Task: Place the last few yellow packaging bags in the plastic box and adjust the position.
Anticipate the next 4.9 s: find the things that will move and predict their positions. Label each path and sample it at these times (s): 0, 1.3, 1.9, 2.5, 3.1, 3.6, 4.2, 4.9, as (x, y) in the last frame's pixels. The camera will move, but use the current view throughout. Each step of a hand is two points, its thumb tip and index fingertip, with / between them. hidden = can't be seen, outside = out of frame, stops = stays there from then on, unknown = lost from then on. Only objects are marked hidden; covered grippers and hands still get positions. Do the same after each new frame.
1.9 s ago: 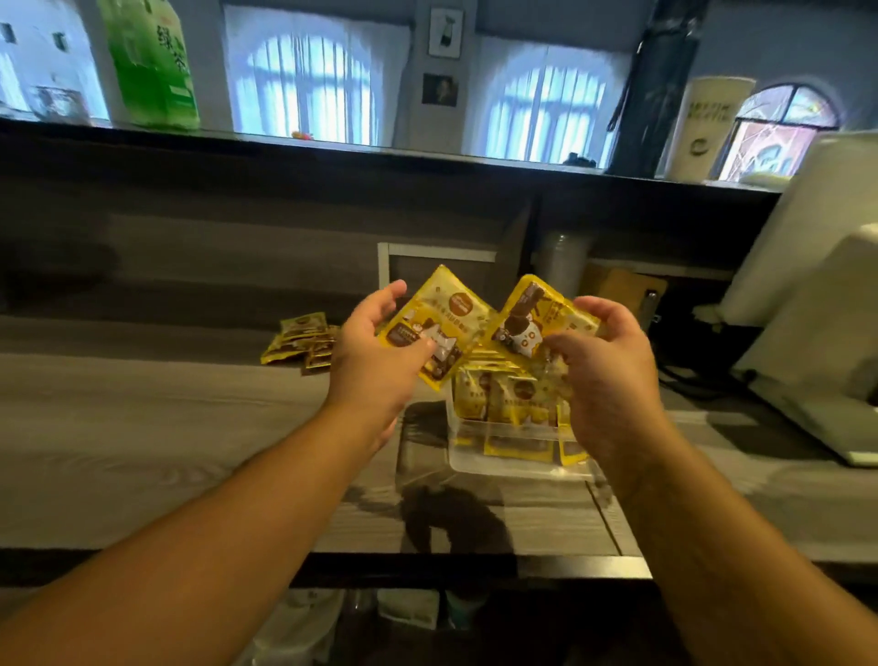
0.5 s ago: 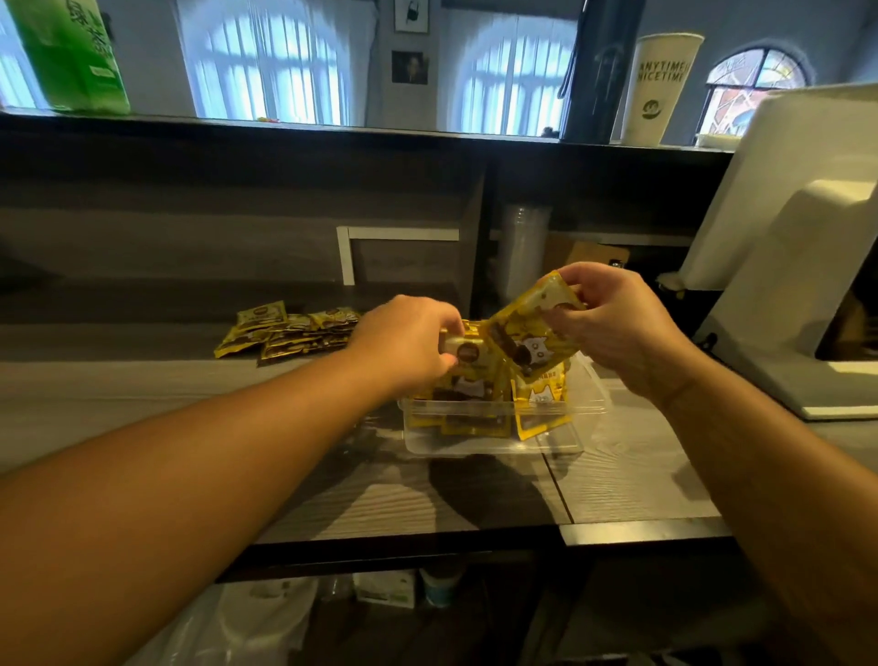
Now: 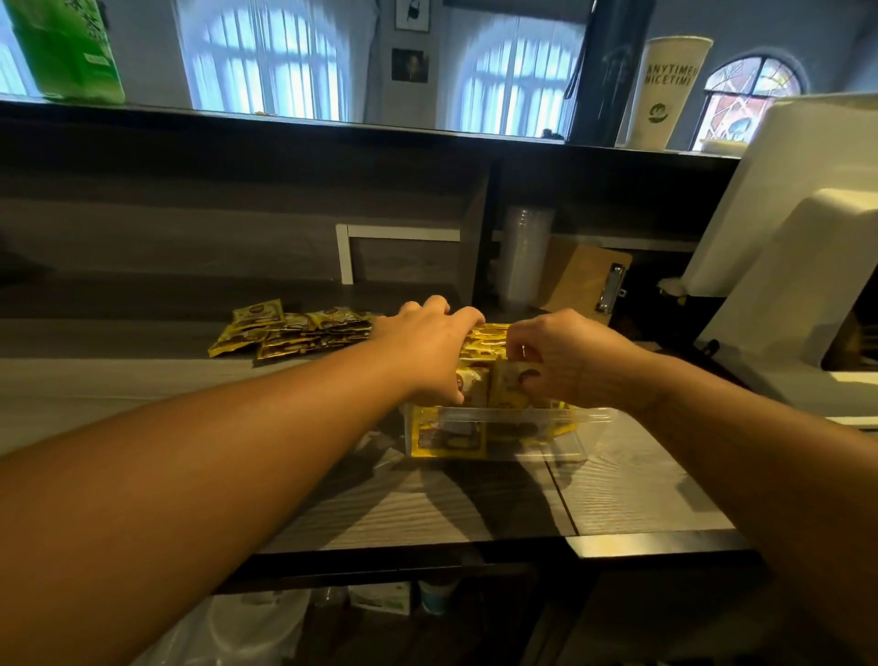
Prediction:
yellow packet: (453, 415) (441, 392) (441, 392) (441, 392) (441, 392) (441, 392) (441, 392) hidden
yellow packet: (257, 314) (257, 314) (257, 314) (254, 318) (208, 328) (217, 349) (373, 333) (480, 413)
yellow packet: hidden hidden hidden (274, 319) (263, 342) (252, 331) (453, 311) (582, 357)
left hand: (463, 399)/(481, 318) (419, 352)/(415, 281) (239, 352)/(242, 319) (241, 342)/(248, 326) (162, 338)/(165, 322) (188, 371)/(163, 352) (358, 307)/(360, 294) (483, 387)/(478, 357)
right hand: (516, 381)/(508, 364) (446, 370)/(424, 277) (287, 373)/(278, 325) (272, 370)/(281, 321) (271, 368)/(277, 345) (271, 331)/(270, 326) (465, 312)/(485, 273) (589, 346)/(587, 286)

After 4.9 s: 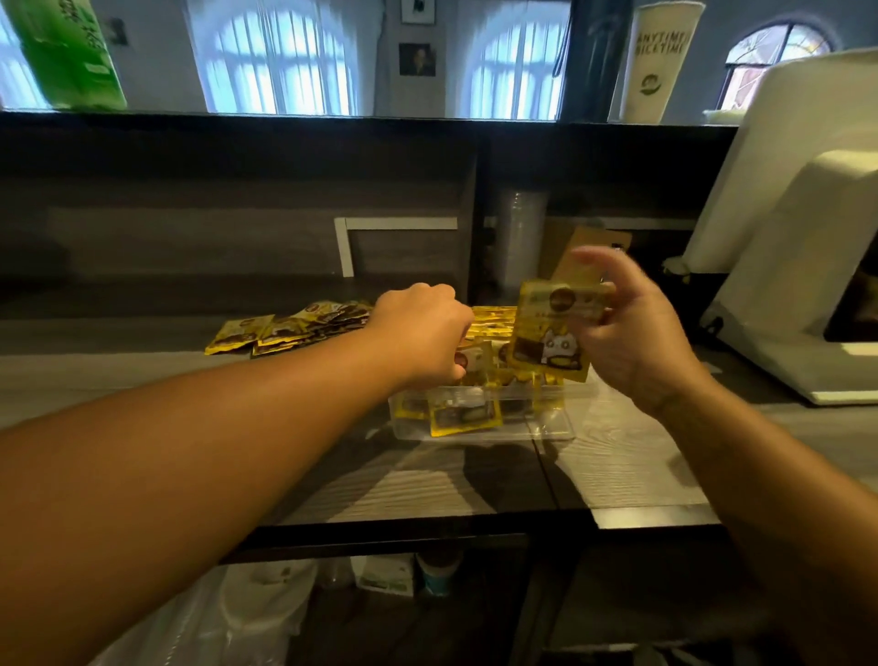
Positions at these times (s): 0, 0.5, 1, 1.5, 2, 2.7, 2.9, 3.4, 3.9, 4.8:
yellow packet: (556, 330) (533, 380) (528, 381) (520, 380) (520, 380) (520, 380) (520, 380) (520, 380) (520, 380) hidden
yellow packet: (239, 334) (239, 334) (239, 334) (239, 334) (239, 334) (251, 376) (236, 357) (249, 351) (371, 284) (433, 389)
yellow packet: hidden hidden hidden hidden (281, 308) (294, 312) (300, 314) (304, 274) (472, 271) (500, 383)
left hand: (467, 366)/(462, 337) (463, 414)/(493, 297) (468, 390)/(491, 297) (465, 357)/(465, 274) (264, 350)/(259, 321) (230, 361)/(234, 309) (218, 339)/(221, 300) (237, 324)/(244, 314) (360, 251)/(362, 233) (441, 402)/(465, 295)
right hand: (569, 320)/(563, 260) (519, 375)/(520, 314) (508, 378)/(488, 296) (490, 378)/(473, 281) (315, 354)/(312, 297) (315, 316)/(319, 303) (318, 320)/(325, 295) (320, 288)/(324, 273) (472, 275)/(486, 209) (497, 371)/(503, 336)

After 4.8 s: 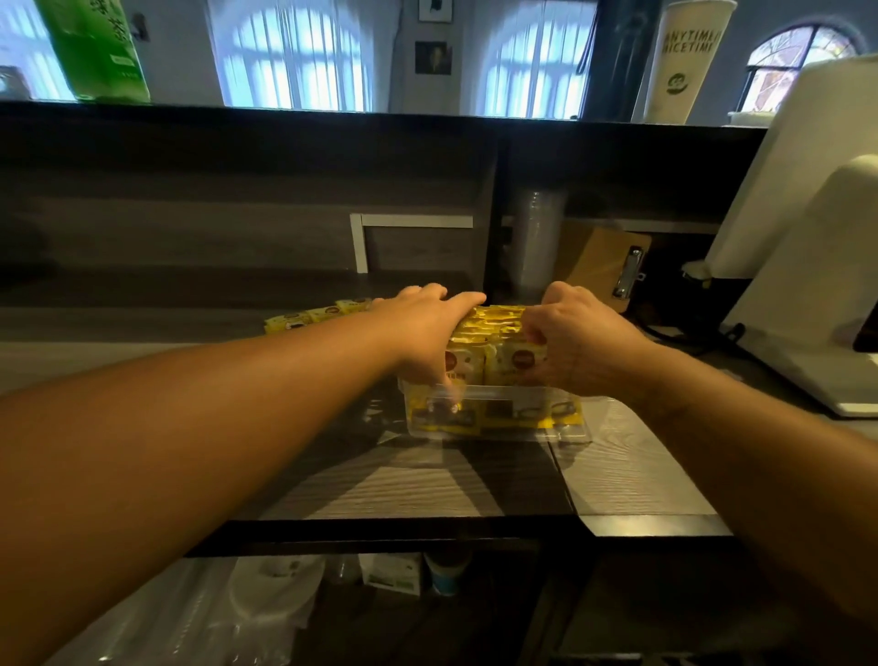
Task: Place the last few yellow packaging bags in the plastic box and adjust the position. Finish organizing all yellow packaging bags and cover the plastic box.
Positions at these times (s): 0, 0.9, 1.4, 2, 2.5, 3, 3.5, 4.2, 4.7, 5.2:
yellow packet: (450, 389) (426, 372) (426, 372) (426, 372) (426, 372) hidden hidden hidden hidden hidden
yellow packet: (519, 384) (467, 376) (467, 376) (467, 376) (467, 376) hidden hidden hidden hidden hidden
yellow packet: hidden (277, 321) (276, 354) (236, 326) (235, 319) (334, 301) (487, 344) (485, 393) (482, 386) (476, 388)
yellow packet: hidden (318, 302) (298, 313) (302, 320) (249, 290) (373, 291) (570, 314) (556, 395) (549, 390) (549, 391)
left hand: (457, 401)/(483, 294) (314, 353)/(307, 319) (275, 376)/(267, 355) (227, 338)/(216, 296) (232, 305)/(220, 284) (357, 294)/(338, 255) (498, 327)/(496, 303) (479, 404)/(506, 294) (471, 408)/(510, 293) (463, 398)/(499, 288)
right hand: (514, 372)/(521, 337) (356, 324)/(366, 307) (325, 345)/(315, 322) (321, 330)/(317, 317) (274, 311)/(277, 310) (367, 315)/(369, 304) (581, 320)/(589, 265) (552, 378)/(543, 316) (538, 371)/(503, 295) (538, 383)/(510, 295)

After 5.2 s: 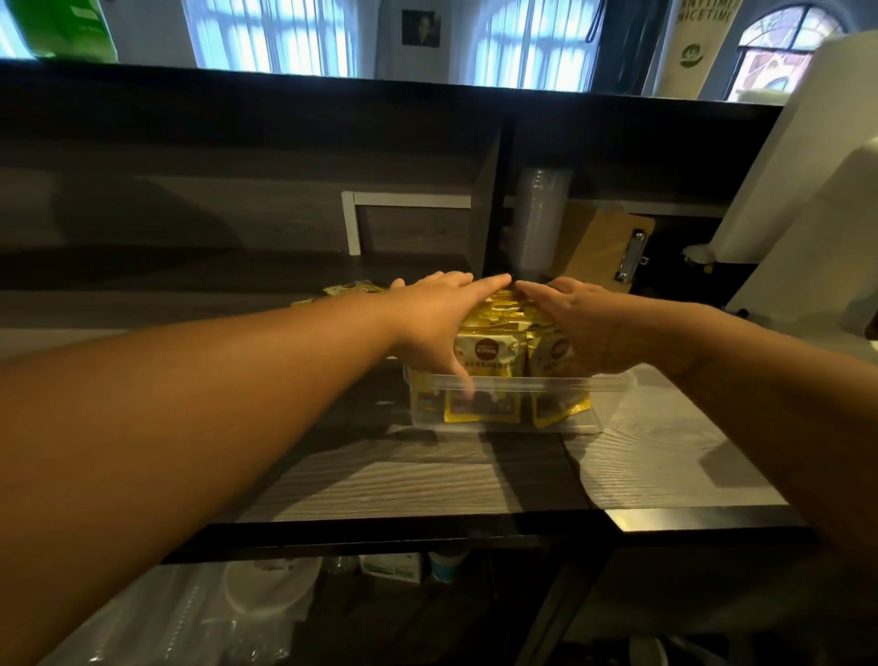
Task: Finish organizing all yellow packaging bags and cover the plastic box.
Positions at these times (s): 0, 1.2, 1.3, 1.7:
yellow packet: hidden (232, 347) (223, 331) (198, 309)
yellow packet: hidden (318, 297) (323, 298) (335, 304)
left hand: (472, 389)/(508, 272) (254, 335)/(239, 294) (240, 311)/(224, 277) (212, 286)/(210, 264)
right hand: (547, 372)/(517, 279) (335, 315)/(329, 298) (332, 311)/(332, 293) (336, 310)/(346, 281)

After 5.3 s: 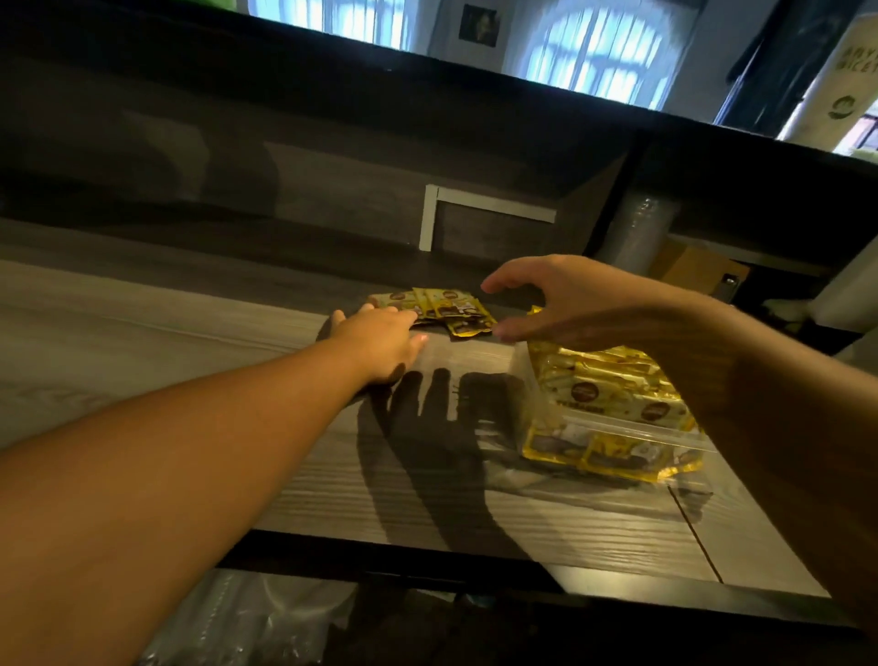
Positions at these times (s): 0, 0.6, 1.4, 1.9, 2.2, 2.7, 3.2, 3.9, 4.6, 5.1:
yellow packet: (394, 302) (379, 347) (340, 305) (510, 309) (667, 344) (676, 361) (598, 431) (599, 429) (585, 428) (585, 428)
yellow packet: (442, 302) (414, 300) (417, 266) (635, 306) (804, 356) (811, 379) (716, 386) (665, 439) (651, 445) (651, 445)
yellow packet: hidden hidden hidden hidden (462, 317) (462, 317) (462, 317) (462, 317) (475, 323) (420, 351)
left hand: (427, 332)/(414, 317) (366, 343)/(372, 308) (321, 304)/(321, 279) (485, 327)/(510, 264) (642, 351)/(690, 282) (664, 359)/(729, 299) (628, 397)/(640, 377) (621, 407)/(648, 392) (464, 331)/(478, 310) (423, 360)/(406, 345)
right hand: (487, 328)/(475, 282) (427, 307)/(422, 299) (426, 287)/(445, 223) (634, 299)/(668, 237) (813, 349)/(860, 291) (822, 373)/(875, 325) (736, 377)/(772, 335) (679, 408)/(688, 400) (600, 328)/(596, 330) (468, 288)/(480, 297)

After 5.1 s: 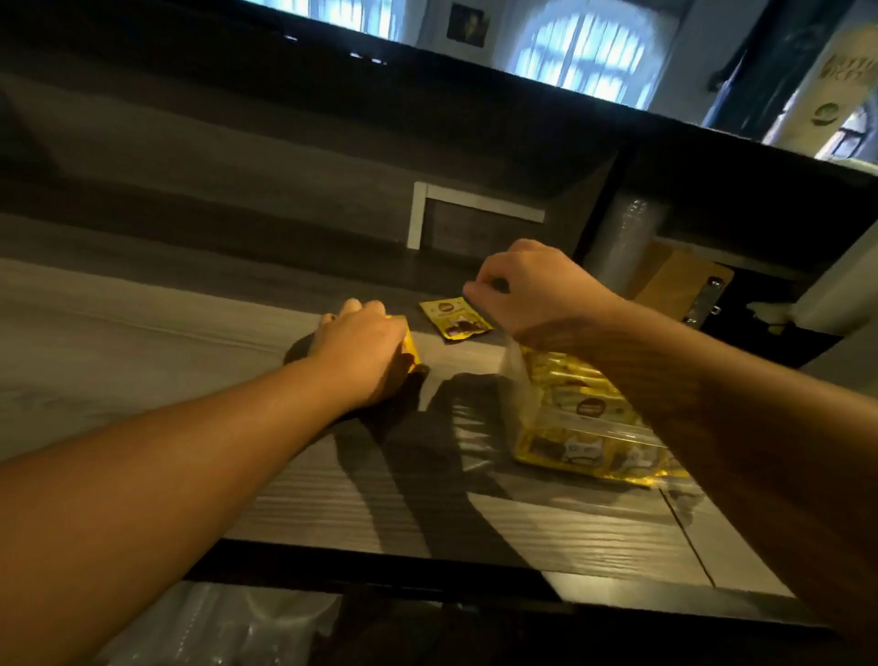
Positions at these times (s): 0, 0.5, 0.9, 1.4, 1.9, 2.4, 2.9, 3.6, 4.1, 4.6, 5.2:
yellow packet: (409, 350) (378, 366) (373, 351) (394, 323) (579, 308) (687, 342) (678, 385) (655, 439) (641, 431) stops
yellow packet: (454, 319) (456, 322) (444, 323) (475, 262) (729, 334) (728, 374) (718, 426) (698, 444) hidden hidden hidden
left hand: (412, 359)/(394, 344) (364, 350)/(373, 314) (353, 314)/(369, 301) (368, 311)/(386, 291) (601, 306)/(629, 258) (742, 373)/(775, 293) (736, 407)/(749, 357) (736, 422)/(727, 414) (625, 412)/(623, 319) (596, 433)/(636, 321) (573, 421)/(594, 321)
right hand: (460, 286)/(472, 295) (441, 311)/(448, 321) (421, 340)/(445, 315) (451, 281)/(489, 219) (747, 347)/(793, 292) (715, 389)/(732, 354) (768, 391)/(723, 365) (734, 420)/(711, 421) (690, 434)/(650, 308) (644, 424)/(626, 324) (659, 420)/(645, 328)

